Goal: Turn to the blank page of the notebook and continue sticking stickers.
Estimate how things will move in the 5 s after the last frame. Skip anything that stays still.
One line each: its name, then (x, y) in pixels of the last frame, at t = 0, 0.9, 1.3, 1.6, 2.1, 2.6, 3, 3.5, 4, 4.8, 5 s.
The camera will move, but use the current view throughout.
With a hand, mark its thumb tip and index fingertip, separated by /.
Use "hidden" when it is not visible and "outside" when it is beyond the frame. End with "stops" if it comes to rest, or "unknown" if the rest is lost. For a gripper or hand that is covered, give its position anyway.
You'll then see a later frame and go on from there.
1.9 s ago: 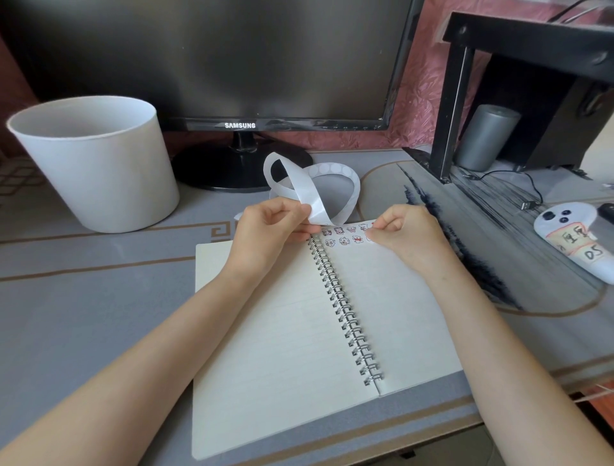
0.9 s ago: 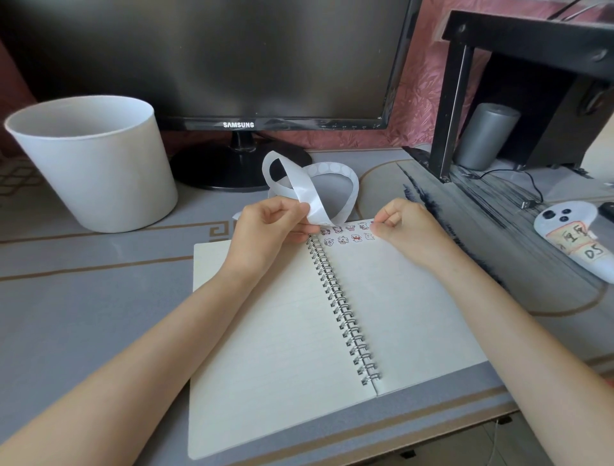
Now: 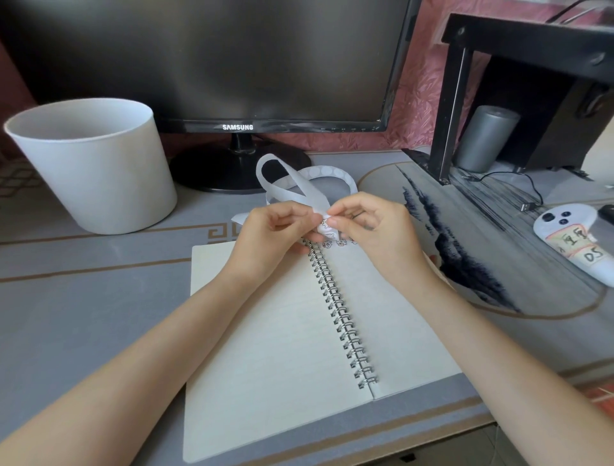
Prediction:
round cartoon sticker: (327, 224) (324, 228) (365, 219) (381, 231) (381, 235) stops
left hand: (319, 217)/(324, 223) (311, 213)/(318, 223) (308, 211)/(311, 221) (307, 212)/(310, 222) (308, 211)/(311, 222) (308, 212)/(311, 222) (307, 212)/(311, 222) (307, 212)/(312, 221) (306, 211)/(311, 221) (305, 206)/(309, 216) (307, 206)/(312, 216)
right hand: (328, 221)/(329, 214) (326, 226)/(326, 225) (364, 215)/(368, 213) (384, 228)/(382, 227) (382, 231)/(382, 231) (382, 232)/(383, 231) (381, 232)/(379, 232) (373, 233)/(382, 228) (376, 223)/(389, 222) (331, 227)/(335, 215) (332, 228)/(330, 221)

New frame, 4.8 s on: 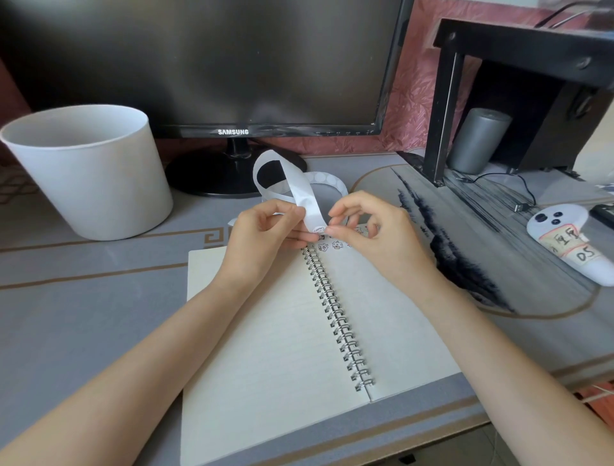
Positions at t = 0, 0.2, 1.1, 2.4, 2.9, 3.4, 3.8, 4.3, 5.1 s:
round cartoon sticker: (319, 230) (320, 230) (324, 232) (390, 236) stops
left hand: (301, 210)/(304, 220) (303, 210)/(308, 219) (317, 224)/(320, 229) (307, 213)/(305, 227) stops
right hand: (326, 230)/(331, 218) (328, 231)/(326, 225) (328, 229)/(330, 226) (392, 230)/(391, 233) (388, 229)/(389, 231) (388, 231)/(387, 231) (386, 232)/(387, 232) (384, 232)/(390, 232) (396, 216)/(400, 215)

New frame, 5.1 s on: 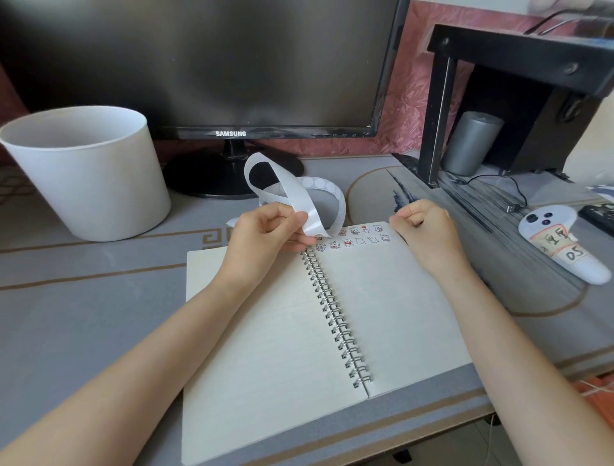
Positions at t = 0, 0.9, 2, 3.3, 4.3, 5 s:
round red cartoon sticker: hidden (317, 217) (317, 223) (331, 255) (326, 258) (326, 259)
left hand: (304, 214)/(304, 226) (303, 211)/(312, 218) (308, 214)/(315, 219) (299, 213)/(303, 221) stops
right hand: (392, 216)/(395, 216) (324, 217)/(325, 207) (319, 220)/(317, 212) (326, 248)/(329, 251) (322, 251)/(323, 252) (330, 245)/(336, 236)

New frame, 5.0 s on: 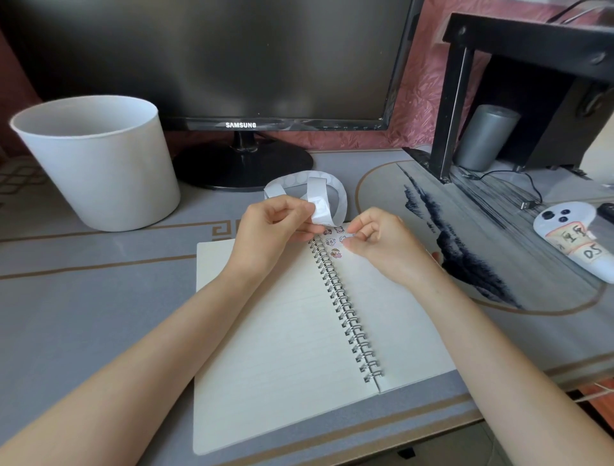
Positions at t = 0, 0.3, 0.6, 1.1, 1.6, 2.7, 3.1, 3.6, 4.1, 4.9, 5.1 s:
round cartoon sticker: hidden hidden hidden (329, 220) (329, 219) (340, 216) (351, 245) (350, 249) stops
right hand: (340, 239)/(347, 230) (335, 242)/(345, 232) (336, 225)/(346, 225) (331, 218)/(333, 213) (333, 215)/(331, 208) (344, 214)/(345, 213) (347, 240)/(349, 239) (349, 243)/(348, 241) (348, 245)/(349, 243) (345, 244)/(351, 245) (343, 243)/(350, 244)

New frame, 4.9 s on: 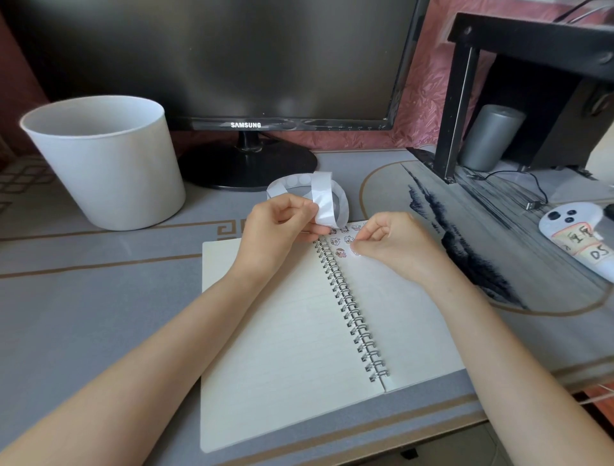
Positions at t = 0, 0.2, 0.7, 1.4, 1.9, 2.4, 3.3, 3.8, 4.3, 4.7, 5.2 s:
round cartoon sticker: hidden hidden hidden hidden hidden (331, 227) (334, 222) (332, 228) (365, 229) (369, 246) (369, 247)
left hand: (313, 205)/(317, 213) (314, 205)/(317, 214) (314, 204)/(318, 214) (314, 205)/(317, 214) (313, 202)/(317, 212) (317, 201)/(319, 211) (329, 214)/(331, 217) (325, 211)/(326, 219) (318, 207)/(319, 215) stops
right hand: (350, 244)/(356, 245) (347, 243)/(355, 244) (347, 238)/(359, 232) (351, 237)/(362, 231) (352, 214)/(355, 215) (336, 225)/(335, 220) (337, 221)/(337, 214) (334, 231)/(338, 227) (367, 221)/(366, 226) (364, 238)/(368, 240) (363, 240)/(368, 240)

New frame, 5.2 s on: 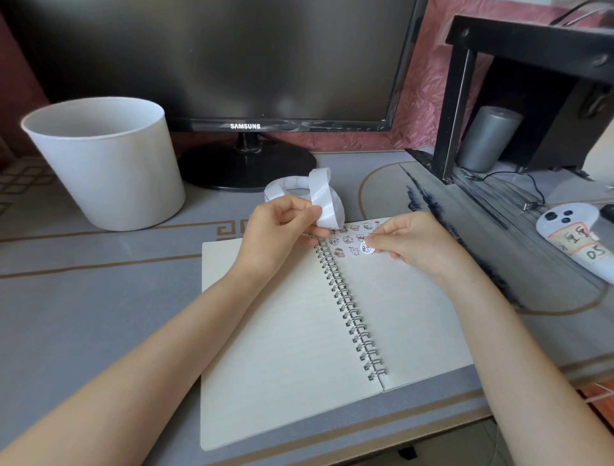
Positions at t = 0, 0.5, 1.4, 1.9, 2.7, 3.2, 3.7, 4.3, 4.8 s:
round cartoon sticker: hidden hidden hidden hidden (332, 228) (334, 220) (334, 222) (331, 224) (355, 216)
left hand: (317, 207)/(318, 216) (316, 208)/(317, 217) (316, 208)/(318, 217) (316, 208)/(317, 216) (317, 204)/(318, 214) (327, 212)/(332, 219) (328, 212)/(335, 218) (325, 214)/(333, 222) (317, 210)/(321, 221)
right hand: (362, 241)/(367, 241) (361, 243)/(367, 243) (368, 235)/(377, 232) (361, 240)/(376, 232) (334, 229)/(338, 216) (340, 217)/(339, 209) (338, 220)/(338, 215) (337, 222)/(338, 222) (356, 215)/(360, 212)

